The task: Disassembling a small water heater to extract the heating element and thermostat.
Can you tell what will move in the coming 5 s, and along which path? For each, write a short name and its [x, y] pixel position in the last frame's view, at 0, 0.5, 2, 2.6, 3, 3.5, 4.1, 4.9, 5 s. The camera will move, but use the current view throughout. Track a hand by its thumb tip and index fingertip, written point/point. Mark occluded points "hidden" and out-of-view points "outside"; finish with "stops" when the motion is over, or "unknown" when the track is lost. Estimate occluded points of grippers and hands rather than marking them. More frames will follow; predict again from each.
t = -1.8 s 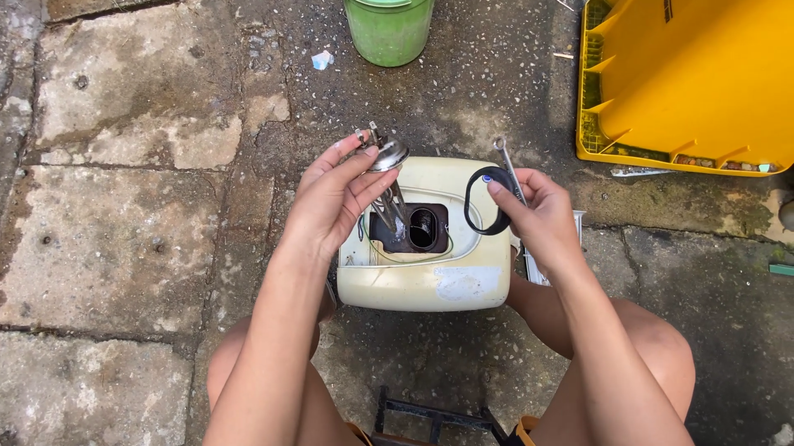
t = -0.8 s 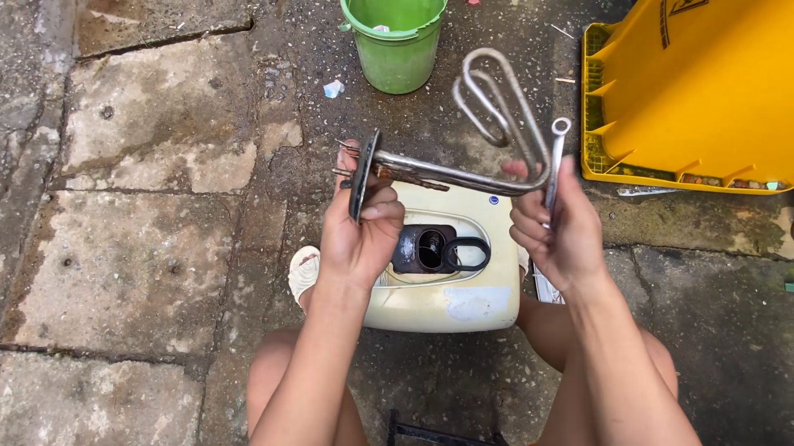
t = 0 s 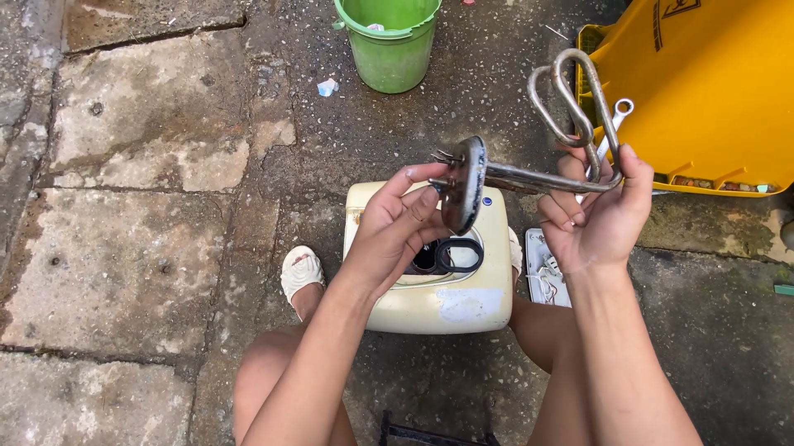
looped metal heating element: [540, 167] [510, 144] [415, 187] [414, 200] [416, 198] [421, 197] [421, 189] [390, 224] [371, 235]
silver combination wrench: [608, 139] [584, 104] [482, 205] [497, 177] [506, 176] [510, 172] [514, 162] [554, 147] [584, 151]
left hand: [433, 195]/[446, 172] [372, 168]/[397, 167] [334, 139]/[379, 132] [307, 146]/[349, 126] [332, 148]/[378, 144] [347, 152]/[388, 150] [323, 146]/[350, 137] [342, 204]/[326, 203] [333, 218]/[315, 210]
right hand: [624, 149]/[574, 155] [584, 116]/[541, 115] [465, 219]/[453, 251] [469, 199]/[448, 213] [468, 195]/[452, 187] [469, 205]/[456, 184] [472, 195]/[470, 164] [546, 155]/[532, 146] [576, 159]/[561, 152]

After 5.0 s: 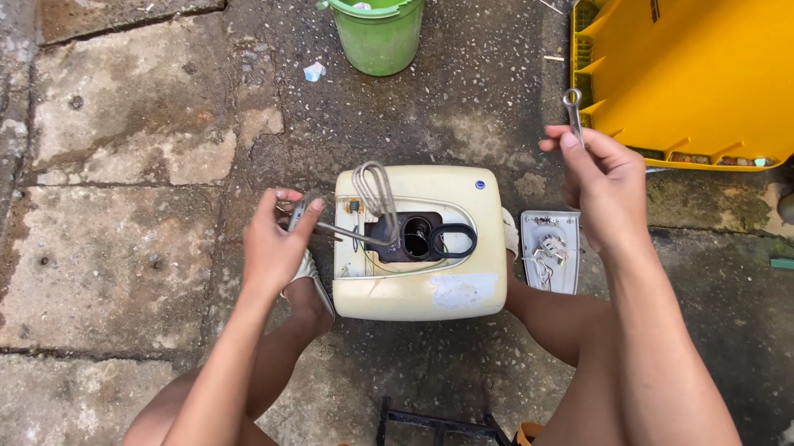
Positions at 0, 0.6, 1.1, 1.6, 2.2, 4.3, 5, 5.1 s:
looped metal heating element: [360, 223] [392, 217] [362, 226] [322, 199] [487, 189] [430, 231] stops
silver combination wrench: [576, 126] [598, 201] [494, 243] [451, 237] [553, 202] [472, 199] [456, 166] [460, 168]
blue and orange screwdriver: hidden hidden hidden hidden hidden [344, 252] [333, 147] [416, 135]
left hand: [319, 207]/[300, 199] [382, 196]/[363, 180] [326, 200]/[318, 202] [265, 183]/[261, 184] [438, 151]/[437, 144] [347, 265]/[345, 262] [345, 165]/[337, 146] [437, 161]/[426, 137]
right hand: [568, 135]/[551, 128] [584, 211]/[576, 209] [496, 260]/[486, 251] [456, 253]/[451, 241] [521, 202]/[509, 199] [503, 227]/[492, 221] [477, 179]/[464, 173] [477, 171]/[466, 161]

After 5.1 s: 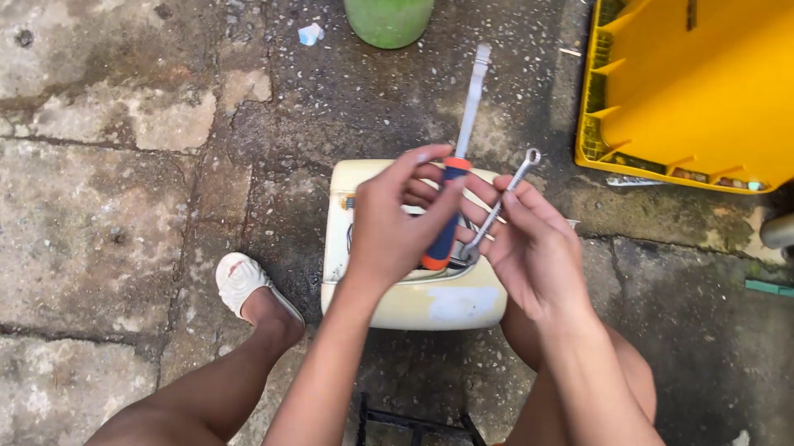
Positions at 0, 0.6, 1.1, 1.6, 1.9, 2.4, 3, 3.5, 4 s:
silver combination wrench: [499, 206] [646, 295] [550, 299] [566, 300] [566, 300] hidden hidden hidden hidden
blue and orange screwdriver: [457, 167] [677, 275] [553, 291] [568, 294] [568, 294] [568, 294] hidden hidden hidden
white power cord with wire ends: [349, 235] [349, 235] [349, 235] [349, 235] [344, 229] [348, 216] [342, 244] [323, 305] [238, 412]
left hand: [463, 184]/[451, 152] [369, 261]/[373, 215] [398, 242]/[400, 213] [343, 226]/[338, 202] [342, 219]/[334, 216] [347, 221]/[342, 225] [340, 272]/[335, 277] [322, 372]/[314, 391] outside
right hand: [506, 198]/[494, 185] [639, 259]/[646, 260] [546, 302]/[548, 295] [583, 287]/[588, 274] [644, 228]/[647, 199] [408, 224]/[394, 201] [377, 195]/[377, 173] [381, 227]/[382, 190] [399, 273]/[396, 221]

